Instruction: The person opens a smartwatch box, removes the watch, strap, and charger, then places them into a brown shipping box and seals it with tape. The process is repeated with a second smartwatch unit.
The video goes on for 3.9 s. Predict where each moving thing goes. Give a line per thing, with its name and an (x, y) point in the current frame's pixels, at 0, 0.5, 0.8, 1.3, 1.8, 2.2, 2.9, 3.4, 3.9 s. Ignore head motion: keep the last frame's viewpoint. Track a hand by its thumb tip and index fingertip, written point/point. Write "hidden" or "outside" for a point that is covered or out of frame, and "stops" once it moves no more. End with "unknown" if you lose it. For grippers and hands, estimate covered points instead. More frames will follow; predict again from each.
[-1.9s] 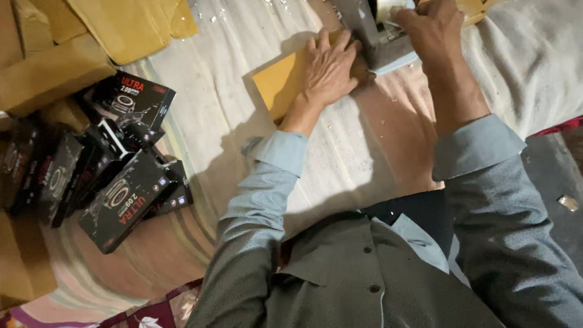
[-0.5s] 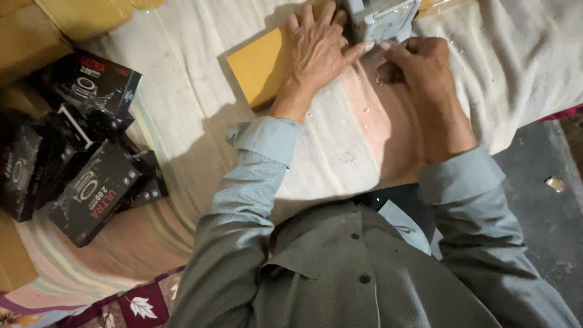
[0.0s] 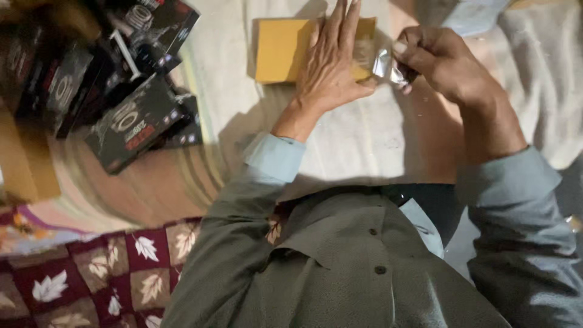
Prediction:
brown cardboard shipping box: (315, 50) (301, 59) (302, 62) (300, 64) (300, 64) (300, 59) (298, 64) (300, 53) (319, 29)
strip of clear tape: (386, 66) (350, 60) (348, 62) (345, 62) (345, 62) (344, 56) (344, 54) (344, 54) (356, 11)
left hand: (372, 84)/(352, 2) (344, 80)/(321, 14) (344, 87)/(324, 19) (352, 93)/(324, 22) (354, 86)/(325, 24) (349, 85)/(325, 20) (345, 85)/(325, 24) (334, 59)/outside (368, 71)/outside
right hand: (397, 48)/(398, 67) (344, 48)/(372, 44) (350, 43)/(376, 29) (377, 55)/(378, 54) (361, 52)/(368, 60) (347, 62)/(367, 56) (356, 42)/(371, 41) (352, 69)/(388, 50) (359, 38)/outside

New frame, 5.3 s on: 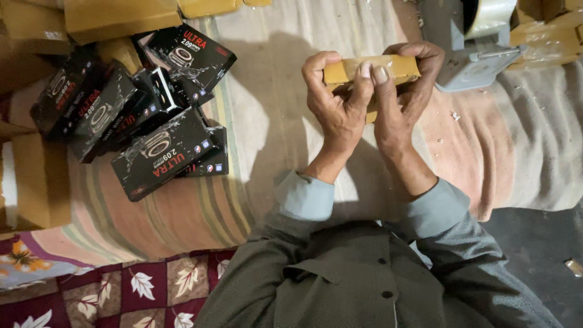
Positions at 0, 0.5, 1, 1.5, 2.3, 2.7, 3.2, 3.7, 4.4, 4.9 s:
brown cardboard shipping box: (372, 80) (374, 89) (385, 107) (350, 93) (366, 81) (367, 81) (360, 86) (373, 92) (379, 94) (382, 90)
strip of clear tape: (374, 67) (379, 84) hidden hidden hidden hidden hidden hidden hidden hidden
left hand: (369, 69)/(337, 59) (351, 77)/(340, 73) (389, 97)/(378, 67) (370, 79)/(325, 64) (350, 58)/(334, 54) (364, 66)/(341, 53) (356, 68)/(350, 57) (368, 122)/(358, 65) (366, 100)/(362, 67) (357, 116)/(356, 76)
right hand: (380, 70)/(404, 59) (379, 68)/(401, 77) (434, 85)/(413, 73) (422, 81)/(387, 85) (382, 57)/(402, 44) (383, 57)/(406, 42) (361, 64)/(373, 54) (369, 117)/(388, 70) (383, 95)/(395, 68) (389, 121)/(400, 85)

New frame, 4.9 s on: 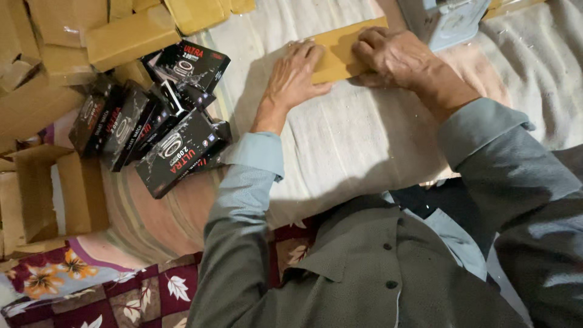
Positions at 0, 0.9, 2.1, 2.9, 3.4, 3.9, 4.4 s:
brown cardboard shipping box: (343, 53) (340, 61) (341, 49) (343, 38) (334, 38) (333, 35) (329, 36)
left hand: (329, 83)/(318, 48) (326, 46)/(313, 38) (325, 60)/(306, 44) (320, 32)/(295, 24) (305, 28)/(294, 30) (316, 28)/(311, 18) (318, 26)/(312, 14)
right hand: (355, 78)/(356, 44) (338, 39)/(357, 26) (344, 60)/(358, 29) (358, 19)/outside (354, 13)/outside (332, 14)/(355, 0) (327, 20)/(335, 7)

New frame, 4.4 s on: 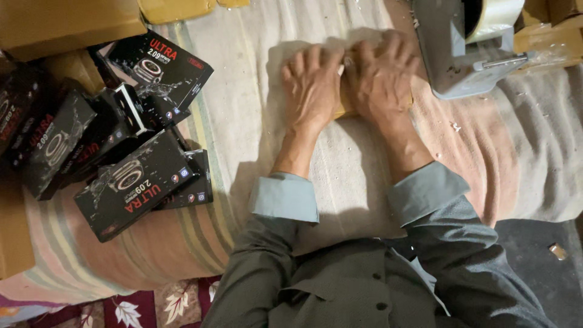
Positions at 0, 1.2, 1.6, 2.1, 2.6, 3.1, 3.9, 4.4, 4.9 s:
brown cardboard shipping box: (348, 84) (360, 84) (359, 89) (375, 88) (379, 85) (376, 95) (368, 80) (364, 76) (370, 87)
left hand: (337, 69)/(333, 52) (317, 65)/(294, 54) (312, 68)/(294, 56) (296, 72)/(304, 73) (314, 83)/(327, 59) (302, 52)/(320, 70) (340, 60)/(317, 49) (346, 66)/(313, 45) (360, 100)/(329, 68)
right hand: (350, 64)/(363, 50) (410, 61)/(420, 59) (418, 59)/(426, 50) (460, 65)/(421, 57) (456, 63)/(430, 52) (490, 43)/(436, 48) (393, 48)/(432, 35) (380, 57)/(429, 36) (375, 92)/(411, 60)

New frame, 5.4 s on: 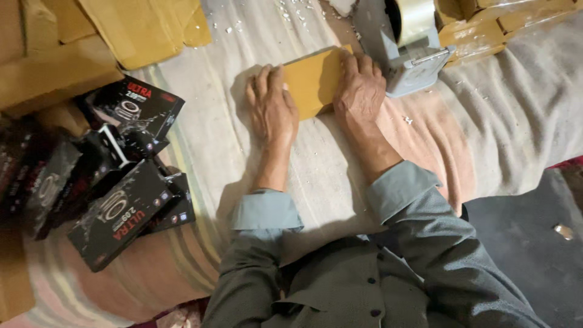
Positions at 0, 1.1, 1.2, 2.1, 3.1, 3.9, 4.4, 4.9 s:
black smartwatch box: (135, 109) (135, 109) (135, 109) (135, 109) (135, 109) (135, 109) (133, 134) (256, 77)
left hand: (287, 88)/(281, 65) (295, 90)/(273, 67) (295, 90)/(273, 67) (273, 92)/(237, 75) (274, 80)/(281, 80) (270, 89)/(275, 90) (285, 86)/(293, 87) (218, 78)/(236, 73)
right hand: (338, 71)/(343, 46) (310, 80)/(329, 49) (307, 82)/(328, 50) (344, 64)/(351, 51) (396, 79)/(392, 80) (231, 128)/(235, 131) (139, 127)/(148, 105) (267, 67)/(267, 60)

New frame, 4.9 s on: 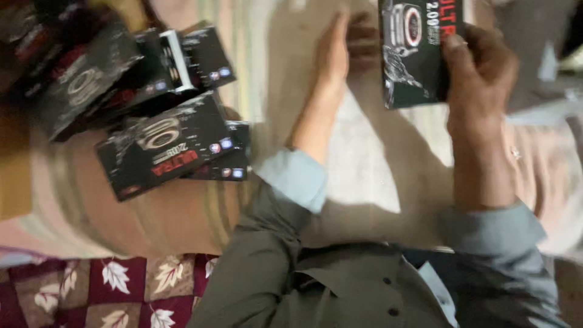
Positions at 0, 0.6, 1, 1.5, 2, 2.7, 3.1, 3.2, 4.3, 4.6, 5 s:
black smartwatch box: (421, 41) (418, 68) (414, 78) (409, 86) (417, 89) (341, 70) (298, 65) (303, 66) (335, 90) stops
white plastic tray: hidden hidden hidden (417, 95) (436, 97) (449, 103) (441, 92) (404, 93) (475, 84) (468, 89) (464, 79)
white folded paper leaflet: hidden hidden hidden hidden hidden (384, 61) (371, 81) (371, 81) (374, 72) stops
smartwatch body: hidden hidden hidden hidden hidden (428, 62) hidden hidden (405, 59) stops
black watch strap: hidden hidden hidden hidden hidden (468, 83) hidden hidden (394, 108) stops
left hand: (352, 8)/(371, 8) (435, 60)/(414, 41) (424, 67)/(419, 57) (420, 80)/(412, 52) (423, 81)/(414, 57) (369, 75)/(361, 36) (335, 61)/(307, 36) (332, 72)/(309, 37) (395, 64)/(385, 50) (392, 66)/(384, 47) (389, 64)/(380, 51)
right hand: (451, 37)/(450, 24) (433, 66)/(417, 68) (440, 63)/(421, 65) (445, 72)/(436, 68) (450, 92)/(426, 62) (485, 111)/(486, 83) (425, 111)/(435, 64) (378, 136)/(415, 79) (487, 100)/(497, 61) (501, 108)/(512, 85) (475, 79)/(482, 58)

